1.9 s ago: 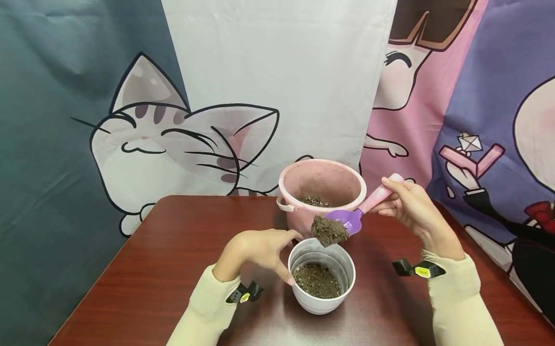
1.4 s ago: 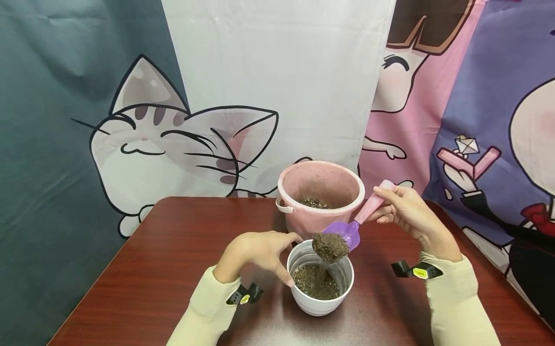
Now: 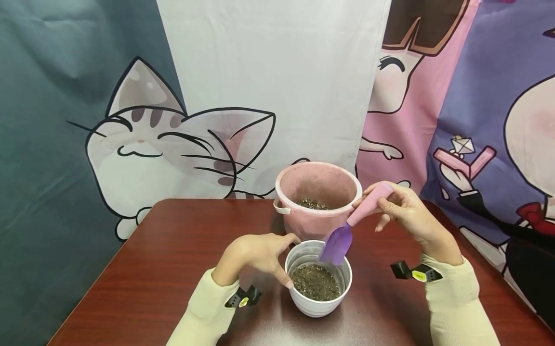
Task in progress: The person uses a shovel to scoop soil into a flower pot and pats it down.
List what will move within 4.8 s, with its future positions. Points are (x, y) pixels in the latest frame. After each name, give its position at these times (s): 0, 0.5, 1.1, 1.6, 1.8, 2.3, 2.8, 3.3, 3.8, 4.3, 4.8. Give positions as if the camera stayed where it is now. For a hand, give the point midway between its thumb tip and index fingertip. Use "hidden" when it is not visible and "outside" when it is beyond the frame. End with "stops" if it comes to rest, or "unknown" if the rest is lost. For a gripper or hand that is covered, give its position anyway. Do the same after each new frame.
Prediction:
purple shovel with pink handle: (349, 226) (352, 195) (337, 173) (316, 179) (312, 183) (312, 189) (313, 195) (315, 196) (317, 193) (322, 187) (337, 184)
left hand: (296, 266) (294, 233) (281, 193) (281, 196) (281, 196) (282, 196) (282, 196) (282, 196) (281, 196) (278, 195) (276, 205)
right hand: (369, 198) (378, 181) (362, 162) (328, 157) (318, 163) (315, 173) (314, 183) (314, 184) (324, 175) (335, 168) (351, 170)

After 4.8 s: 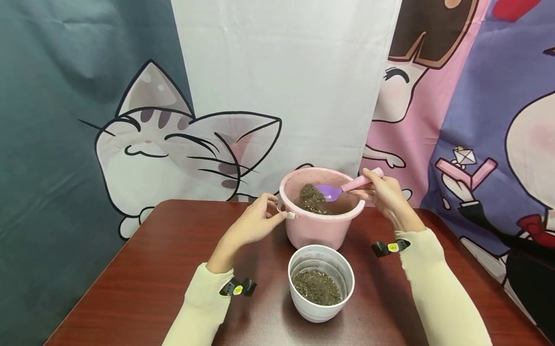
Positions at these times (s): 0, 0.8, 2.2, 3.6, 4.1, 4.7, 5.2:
purple shovel with pink handle: (342, 189) (358, 195) (357, 229) (349, 225) (358, 198) (333, 176) (316, 185)
left hand: (282, 208) (297, 258) (300, 271) (299, 261) (292, 209) (285, 199) (288, 199)
right hand: (355, 176) (379, 181) (370, 205) (370, 199) (387, 182) (348, 159) (326, 163)

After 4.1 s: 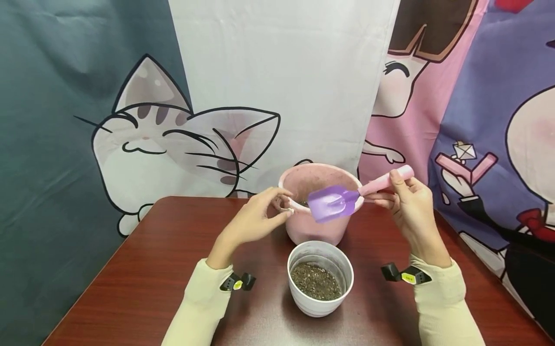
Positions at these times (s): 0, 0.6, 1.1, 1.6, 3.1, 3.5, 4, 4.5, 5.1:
purple shovel with pink handle: (357, 194) (332, 172) (315, 181) (315, 190) (317, 197) (321, 193) (330, 188) (344, 186) (355, 190)
left hand: (291, 206) (284, 195) (286, 196) (287, 196) (286, 197) (284, 197) (280, 196) (288, 223) (297, 261)
right hand: (387, 178) (347, 155) (325, 159) (317, 175) (319, 182) (330, 174) (346, 169) (363, 171) (374, 175)

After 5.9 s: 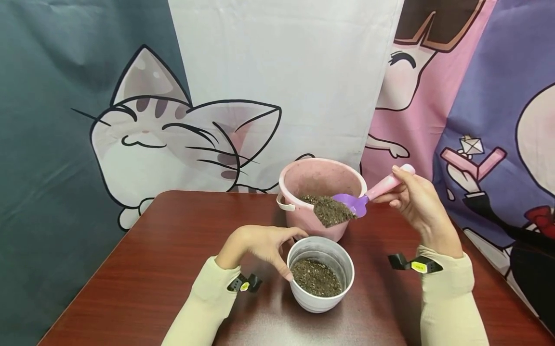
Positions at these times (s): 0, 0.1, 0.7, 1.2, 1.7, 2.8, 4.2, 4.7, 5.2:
purple shovel with pink handle: (365, 199) (362, 204) (357, 219) (357, 219) (355, 221) (355, 217) (346, 170) (319, 177) (315, 190)
left hand: (300, 261) (300, 261) (300, 260) (300, 260) (300, 260) (301, 260) (293, 208) (287, 198) (288, 201)
right hand: (384, 179) (381, 182) (371, 193) (370, 193) (369, 193) (373, 190) (372, 158) (328, 156) (314, 173)

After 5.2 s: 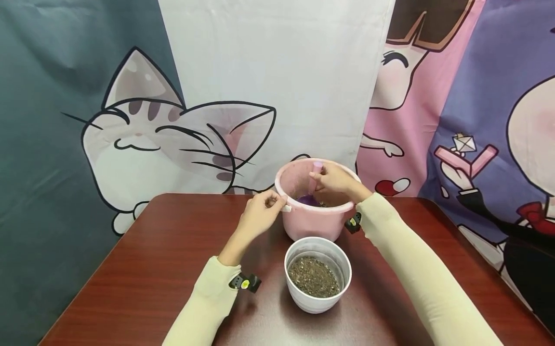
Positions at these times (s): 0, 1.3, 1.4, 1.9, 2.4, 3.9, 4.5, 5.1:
purple shovel with pink handle: (311, 190) (315, 190) (316, 188) (329, 179) (343, 184) (352, 205) (349, 220) (349, 222)
left hand: (284, 202) (284, 202) (284, 202) (284, 210) (294, 252) (297, 264) stops
right hand: (310, 174) (320, 172) (324, 169) (346, 161) (361, 170) (371, 182) (365, 191) (362, 193)

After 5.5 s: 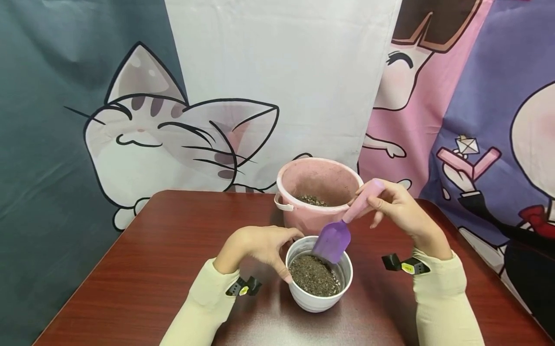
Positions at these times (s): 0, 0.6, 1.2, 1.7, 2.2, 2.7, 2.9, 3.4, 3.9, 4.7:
purple shovel with pink handle: (344, 223) (351, 214) (329, 171) (315, 187) (314, 191) (315, 191) (316, 191) (314, 189) (317, 187) (334, 178)
left hand: (298, 263) (294, 243) (285, 211) (285, 213) (283, 209) (285, 212) (286, 213) (286, 214) (286, 213) (286, 218)
right hand: (361, 199) (372, 186) (342, 154) (317, 172) (313, 178) (312, 179) (312, 182) (313, 178) (323, 169) (353, 161)

